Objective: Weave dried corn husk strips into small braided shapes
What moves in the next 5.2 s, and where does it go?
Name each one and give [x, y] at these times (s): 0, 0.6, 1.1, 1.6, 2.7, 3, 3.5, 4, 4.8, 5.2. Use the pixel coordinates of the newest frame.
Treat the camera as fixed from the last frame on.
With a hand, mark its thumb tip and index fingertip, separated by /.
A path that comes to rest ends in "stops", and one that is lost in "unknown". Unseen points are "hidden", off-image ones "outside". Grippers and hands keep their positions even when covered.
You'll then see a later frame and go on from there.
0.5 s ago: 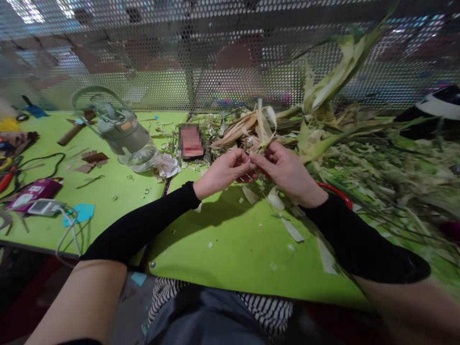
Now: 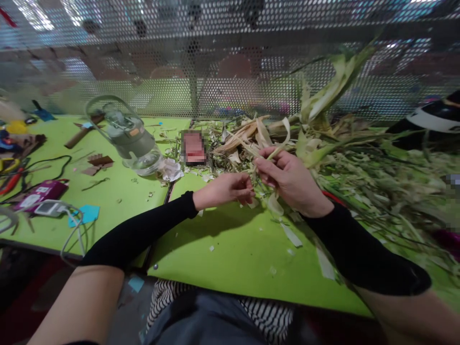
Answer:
partly braided corn husk strips: [262, 161] [254, 169] [253, 154] [253, 156] [248, 153] [249, 154] [248, 160] [251, 158] [257, 162] [255, 160]
left hand: [259, 192]/[248, 191] [242, 156]/[240, 162] [250, 158]/[245, 162] [253, 155]/[248, 162] [260, 158]/[242, 157] [255, 159]/[251, 158] [246, 162]/[244, 166] [246, 170]/[245, 171] [254, 166]/[248, 171] [261, 167]/[252, 162]
right hand: [250, 158]/[258, 159] [246, 173]/[251, 179] [257, 140]/[245, 147] [258, 140]/[249, 147] [246, 153]/[257, 152] [251, 151]/[253, 156] [245, 154]/[252, 160] [243, 160]/[245, 163] [253, 146]/[265, 156] [253, 147]/[247, 158]

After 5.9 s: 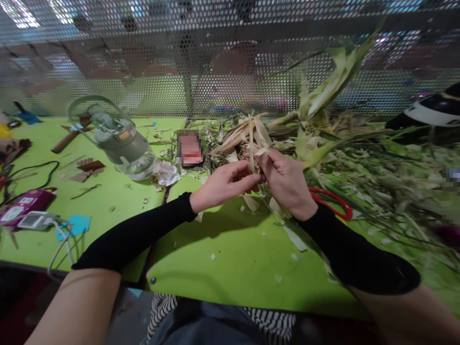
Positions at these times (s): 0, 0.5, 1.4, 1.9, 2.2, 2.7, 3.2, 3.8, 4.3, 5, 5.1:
partly braided corn husk strips: [255, 168] [261, 171] [264, 127] [246, 115] [248, 113] [228, 105] [237, 105] [238, 107] [245, 108] [244, 113] [245, 113]
left hand: [263, 176]/[255, 182] [268, 167]/[255, 178] [269, 128]/[256, 139] [241, 114]/[243, 118] [255, 113]/[245, 124] [230, 102]/[226, 104] [241, 106]/[233, 103] [241, 107]/[240, 106] [246, 107]/[243, 110] [243, 111]/[244, 113] [247, 113]/[247, 117]
right hand: [252, 149]/[247, 165] [259, 141]/[246, 156] [256, 85]/[253, 109] [247, 96]/[249, 113] [244, 104]/[250, 116] [241, 103]/[245, 113] [239, 115]/[246, 129] [234, 128]/[247, 139] [249, 101]/[251, 120] [252, 97]/[254, 120] [253, 95]/[252, 118]

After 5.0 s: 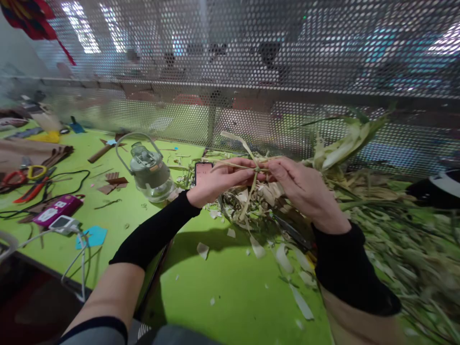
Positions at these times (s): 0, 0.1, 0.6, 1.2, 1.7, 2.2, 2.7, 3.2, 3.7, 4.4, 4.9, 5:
partly braided corn husk strips: [257, 170] [258, 170] [258, 175] [270, 188] [262, 231] [261, 239] [261, 234] [261, 236] [257, 229] [250, 228] [256, 227] [253, 225]
left hand: [257, 170]/[258, 169] [260, 171]/[260, 173] [270, 180]/[266, 188] [275, 192]/[270, 195] [266, 229]/[262, 234] [269, 246]/[259, 249] [267, 245]/[260, 241] [260, 238]/[262, 241] [261, 228]/[252, 225] [255, 221]/[253, 222] [259, 232]/[255, 227] [256, 226]/[252, 223]
right hand: [266, 161]/[266, 175] [267, 160]/[264, 174] [256, 163]/[258, 172] [260, 165]/[256, 180] [261, 222]/[263, 228] [256, 224]/[261, 230] [256, 222]/[260, 229] [258, 220]/[261, 228] [252, 229]/[257, 230] [253, 241]/[245, 241] [258, 228]/[258, 228] [256, 229]/[256, 230]

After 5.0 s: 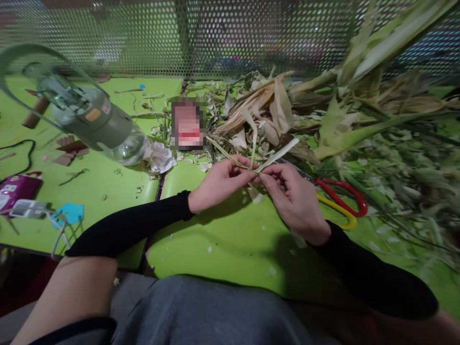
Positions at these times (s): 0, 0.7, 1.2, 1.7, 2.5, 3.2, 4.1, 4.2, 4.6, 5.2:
partly braided corn husk strips: [255, 172] [256, 180] [258, 181] [258, 178] [261, 193] [260, 195] [263, 197] [263, 195] [267, 185] [259, 181]
left hand: [258, 173]/[253, 170] [266, 189]/[258, 185] [266, 183]/[257, 189] [266, 187]/[257, 191] [268, 195]/[258, 200] [261, 188]/[256, 198] [262, 205]/[265, 205] [263, 206]/[264, 204] [262, 190]/[261, 190] [262, 188]/[258, 188]
right hand: [259, 175]/[258, 177] [258, 180]/[259, 185] [261, 180]/[253, 179] [261, 183]/[248, 180] [263, 190]/[266, 196] [264, 193]/[262, 197] [270, 199]/[264, 204] [268, 197]/[261, 202] [277, 177]/[272, 175] [262, 179]/[264, 182]

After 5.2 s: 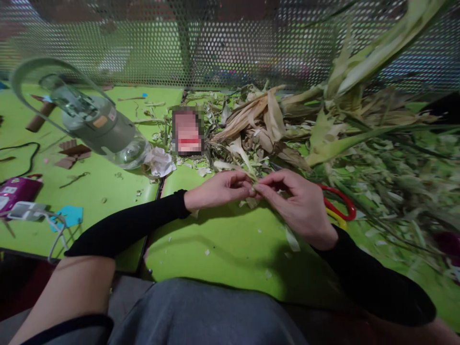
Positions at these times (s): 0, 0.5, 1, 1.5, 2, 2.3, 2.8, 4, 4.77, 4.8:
partly braided corn husk strips: [254, 185] [255, 158] [268, 114] [274, 153] [261, 200] [262, 201] [261, 194] [233, 222] [242, 237] [241, 239]
left hand: [257, 192]/[253, 192] [248, 157]/[253, 164] [258, 127]/[266, 125] [260, 160]/[267, 146] [263, 213]/[252, 217] [261, 209]/[251, 212] [254, 197]/[257, 199] [231, 233]/[234, 233] [240, 243]/[232, 252] [238, 241]/[231, 253]
right hand: [257, 183]/[258, 186] [263, 147]/[261, 159] [276, 100]/[269, 124] [285, 128]/[272, 146] [264, 197]/[263, 204] [269, 192]/[265, 195] [274, 184]/[271, 185] [232, 221]/[239, 215] [238, 234]/[244, 224] [239, 238]/[243, 225]

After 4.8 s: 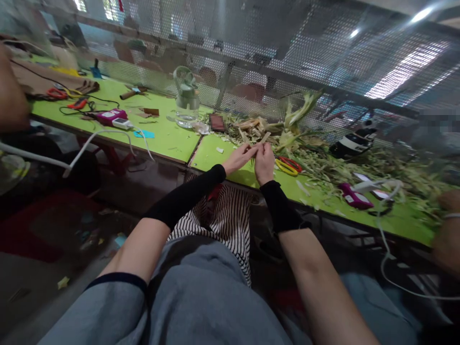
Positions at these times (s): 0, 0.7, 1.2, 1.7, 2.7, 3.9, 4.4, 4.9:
partly braided corn husk strips: [257, 147] [252, 157] [255, 153] [254, 154] [259, 161] [264, 168] [262, 171] [257, 169]
left hand: [256, 147]/[251, 154] [252, 157]/[245, 164] [251, 152]/[248, 160] [250, 150]/[249, 157] [260, 166]/[255, 169] [264, 171]/[261, 174] [261, 172]/[258, 177] [256, 165]/[261, 169]
right hand: [258, 139]/[256, 149] [261, 144]/[254, 151] [259, 146]/[257, 159] [249, 158]/[253, 161] [257, 161]/[262, 158] [257, 162]/[260, 167] [260, 164]/[259, 166] [253, 175]/[256, 185]

